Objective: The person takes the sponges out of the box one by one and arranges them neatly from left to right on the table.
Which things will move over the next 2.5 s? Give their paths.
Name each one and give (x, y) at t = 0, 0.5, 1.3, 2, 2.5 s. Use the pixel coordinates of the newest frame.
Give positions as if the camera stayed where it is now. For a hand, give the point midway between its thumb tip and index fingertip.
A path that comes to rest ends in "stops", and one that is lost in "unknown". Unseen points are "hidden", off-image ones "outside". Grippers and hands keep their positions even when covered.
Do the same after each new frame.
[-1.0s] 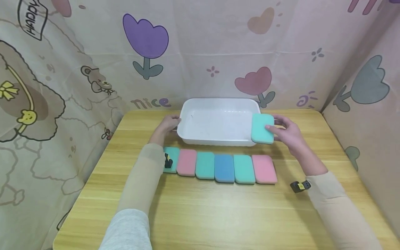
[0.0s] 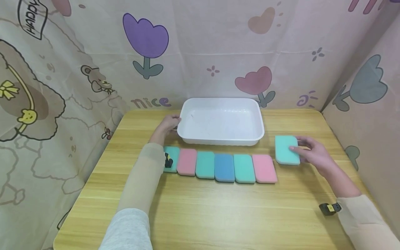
mint green sponge: (287, 150) (288, 164) (286, 169) stops
left hand: (176, 118) (177, 118) (176, 118) (176, 115) (159, 112)
right hand: (291, 142) (291, 155) (286, 162) (293, 147) (298, 121)

